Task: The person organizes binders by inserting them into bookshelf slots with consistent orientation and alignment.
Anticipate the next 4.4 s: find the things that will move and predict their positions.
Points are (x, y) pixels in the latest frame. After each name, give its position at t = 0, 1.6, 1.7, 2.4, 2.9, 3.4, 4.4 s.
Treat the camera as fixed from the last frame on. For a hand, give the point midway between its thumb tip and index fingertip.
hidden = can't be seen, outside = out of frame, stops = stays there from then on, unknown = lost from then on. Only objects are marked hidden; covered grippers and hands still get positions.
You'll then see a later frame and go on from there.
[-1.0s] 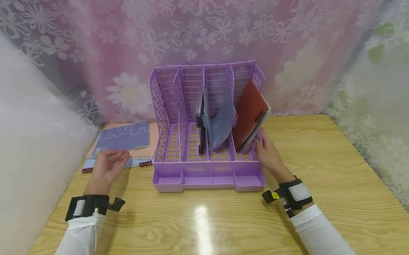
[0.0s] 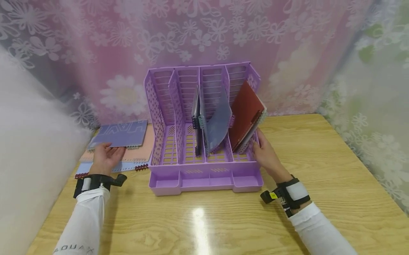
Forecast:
purple notebook with white lettering: (120, 135) (94, 126) (90, 124) (160, 116) (196, 118) (198, 124) (183, 125)
left hand: (114, 145) (93, 137) (95, 136) (164, 132) (203, 127) (199, 129) (105, 165)

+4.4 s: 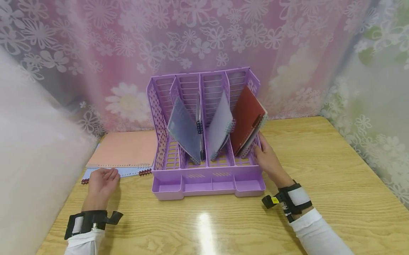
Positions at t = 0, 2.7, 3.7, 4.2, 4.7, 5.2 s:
peach notebook: (124, 149) hidden (136, 108) (144, 107) (157, 108) (164, 112)

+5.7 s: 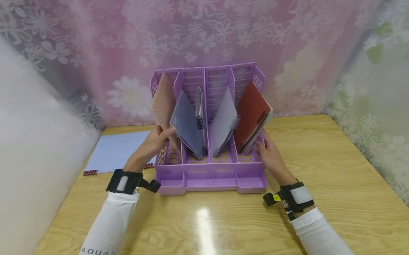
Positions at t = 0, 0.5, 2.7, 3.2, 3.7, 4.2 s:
peach notebook: (164, 108) (163, 119) stops
light blue notebook with red rings: (120, 151) (120, 151) hidden hidden hidden (128, 101)
left hand: (176, 131) (126, 146) unknown

